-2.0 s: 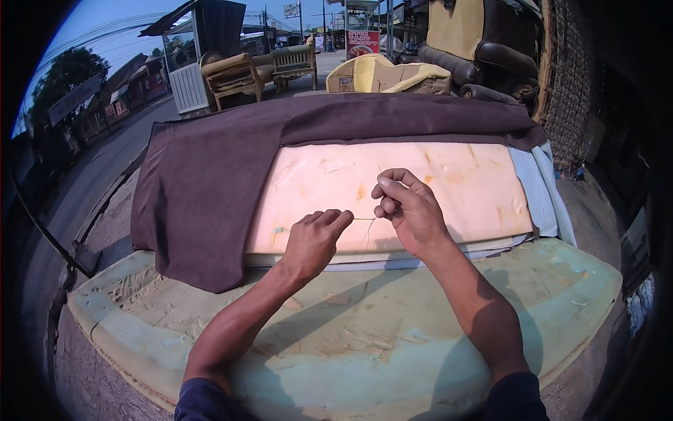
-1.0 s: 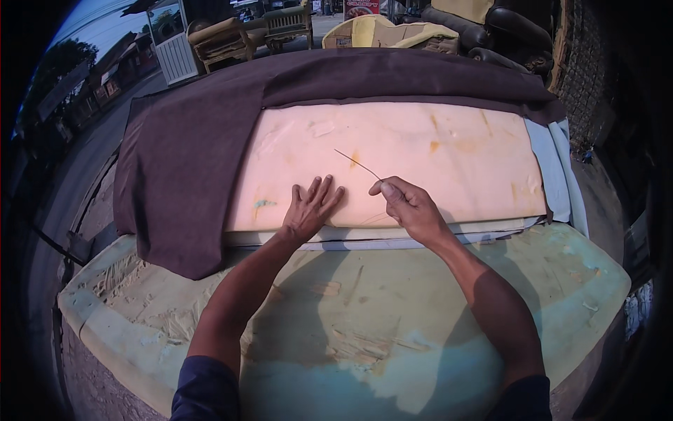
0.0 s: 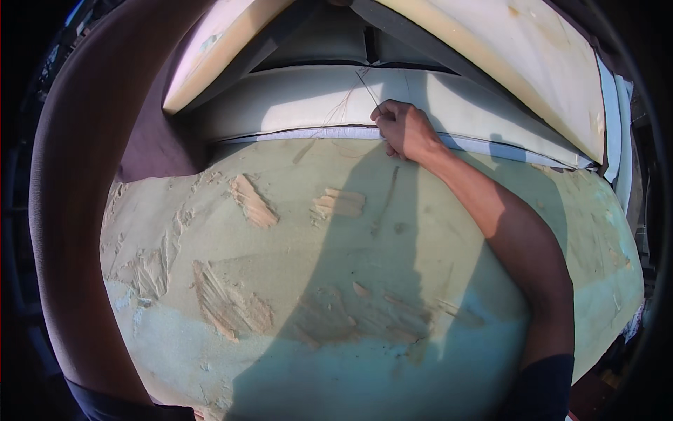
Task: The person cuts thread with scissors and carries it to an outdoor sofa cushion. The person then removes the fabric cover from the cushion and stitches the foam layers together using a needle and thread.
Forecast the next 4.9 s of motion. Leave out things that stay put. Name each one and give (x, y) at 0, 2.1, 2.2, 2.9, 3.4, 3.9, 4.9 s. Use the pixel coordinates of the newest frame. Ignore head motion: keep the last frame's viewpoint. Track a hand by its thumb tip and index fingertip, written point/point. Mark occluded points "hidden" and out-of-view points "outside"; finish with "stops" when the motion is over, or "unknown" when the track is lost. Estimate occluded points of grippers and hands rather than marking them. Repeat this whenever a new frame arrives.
long upholstery needle: (370, 93) (378, 86) (376, 85) hidden hidden (374, 22) hidden
pale pink foam sheet: (442, 16) (435, 45) (433, 43) (403, 35) (391, 27) (394, 24) (420, 35)
length of thin thread: (343, 107) (346, 117) (344, 116) hidden hidden hidden outside
left hand: (329, 17)/(345, 1) (358, 45)/(367, 23) (358, 44)/(365, 22) (364, 76)/(359, 32) (361, 88)/(355, 52) (362, 93)/(354, 50) unknown
right hand: (379, 119)/(376, 121) (384, 100)/(377, 99) (383, 99)/(376, 99) (366, 91)/(365, 85) (376, 81)/(383, 72) (365, 88)/(370, 81) (363, 122)/(368, 100)

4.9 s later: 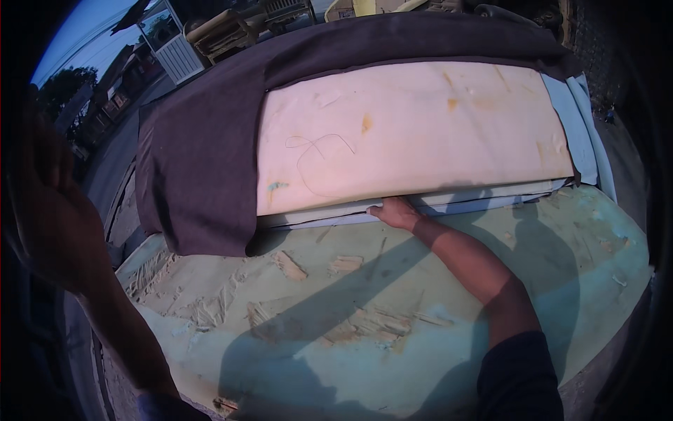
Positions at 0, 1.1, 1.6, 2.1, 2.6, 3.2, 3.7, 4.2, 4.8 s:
long upholstery needle: hidden (340, 166) (352, 184) (428, 142) (514, 98) (548, 177) (537, 143) (539, 133) (541, 136)
pale pink foam sheet: (394, 128) (394, 128) (394, 128) (394, 128) (394, 128) (394, 128) (400, 123) (424, 118) (442, 121)
length of thin thread: (310, 153) (329, 136) (352, 182) (332, 183) (347, 181) stops
left hand: (74, 113)/(75, 89) (343, 159)/(340, 172) (357, 182)/(350, 204) (321, 148)/(322, 143) (472, 135)/(449, 124) (498, 215)/(498, 206) (503, 198)/(503, 189) (512, 181)/(517, 172) (551, 197)/(545, 196)
right hand: (353, 211)/(354, 194) (352, 198)/(345, 161) (365, 184)/(349, 163) (345, 210)/(343, 153) (536, 134)/(524, 139) (555, 189)/(556, 182) (547, 155)/(539, 137) (551, 146)/(542, 137) (551, 150)/(542, 140)

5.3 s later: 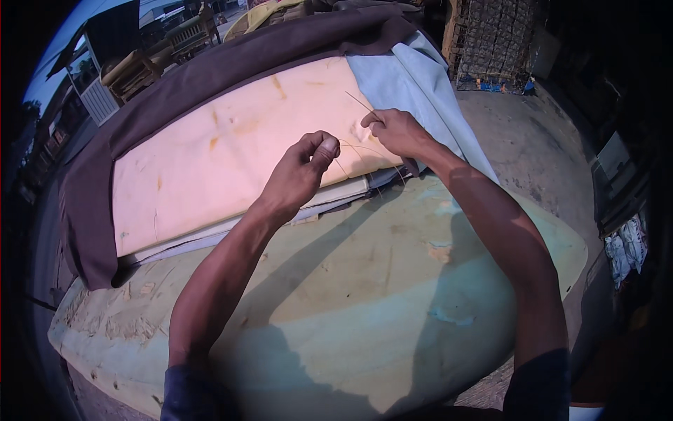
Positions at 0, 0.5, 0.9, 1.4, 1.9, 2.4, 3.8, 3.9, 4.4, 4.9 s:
long upholstery needle: (363, 104) (301, 131) (311, 132) (328, 145) (275, 105) (267, 106) (323, 123) (320, 124) (316, 116) (317, 113)
length of thin thread: (352, 149) (332, 105) (345, 113) (337, 75) (305, 129) (307, 112) (327, 86) (325, 86) stops
left hand: (341, 148)/(336, 160) (308, 121)/(320, 132) (318, 122)/(330, 131) (327, 127)/(335, 140) (276, 89)/(293, 106) (254, 91)/(270, 95) (324, 123)/(328, 137) (321, 124)/(325, 137) (315, 123)/(314, 128) (315, 124)/(313, 127)
right hand: (372, 132)/(370, 125) (328, 147)/(326, 135) (327, 133)/(314, 123) (330, 98)/(323, 94) (329, 128)/(316, 125) (319, 117)/(316, 116) (337, 91)/(342, 90) (336, 91)/(341, 96) (330, 93)/(330, 105) (332, 95)/(329, 105)

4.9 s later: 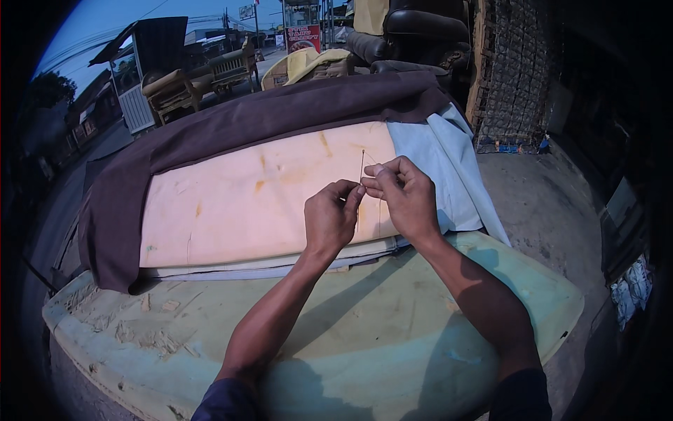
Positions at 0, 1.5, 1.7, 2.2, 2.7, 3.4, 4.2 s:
long upholstery needle: (362, 179) (367, 179) (366, 179) (366, 180) (369, 185) (384, 215) (395, 237)
pale pink foam sheet: (254, 198) (254, 198) (254, 198) (254, 198) (254, 198) (254, 198) (269, 176)
length of thin thread: (371, 159) (382, 208) (382, 207) (382, 208) (382, 204) (387, 224) (390, 239)
left hand: (360, 189)/(357, 190) (363, 192)/(358, 191) (363, 192)/(358, 192) (363, 193)/(358, 193) (360, 200)/(359, 195) (374, 241)/(375, 224) (363, 196)/(369, 189)
right hand: (380, 167)/(375, 174) (385, 163)/(381, 172) (384, 164)/(381, 174) (384, 162)/(380, 173) (380, 164)/(374, 170) (432, 243)/(432, 243) (409, 260)/(407, 256)

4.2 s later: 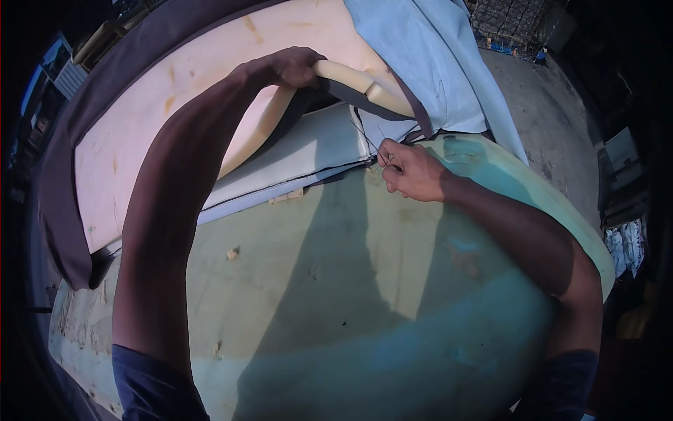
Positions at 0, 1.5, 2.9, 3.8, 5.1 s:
long upholstery needle: (367, 140) (356, 107) (357, 122) (331, 21) (244, 103)
pale pink foam sheet: (184, 89) (131, 122) (182, 112) (194, 126) (194, 126)
length of thin thread: (360, 142) (379, 161) hidden (355, 66) (334, 77)
left hand: (315, 84)/(324, 74) (320, 82)/(334, 70) (310, 83)/(346, 66) outside (309, 85)/(313, 83)
right hand: (390, 173)/(387, 167) (352, 114)/(349, 114) (353, 129)/(348, 129) (356, 119)/(357, 106) (356, 155)/(355, 138)

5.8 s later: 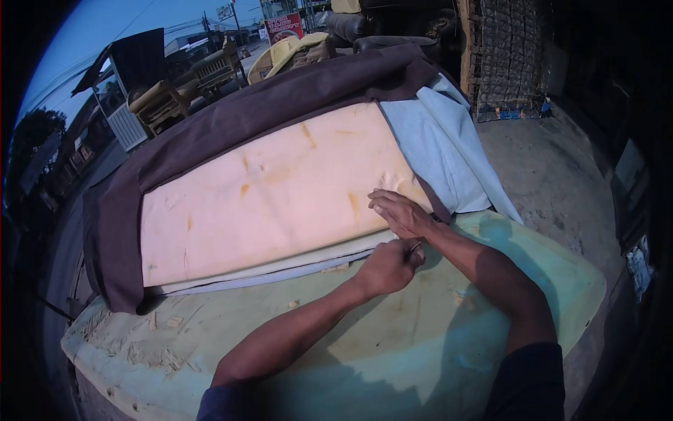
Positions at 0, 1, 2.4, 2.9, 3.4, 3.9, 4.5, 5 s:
long upholstery needle: (414, 247) (388, 189) hidden (68, 385) (77, 348) hidden hidden hidden
dark purple fabric cover: (120, 205) (120, 205) (120, 205) (120, 205) (120, 205) (118, 231) (131, 221) (114, 222)
left hand: (410, 247)/(407, 249) (378, 214)/(367, 189) unknown
right hand: (381, 204)/(376, 195) (397, 194)/(407, 196) unknown

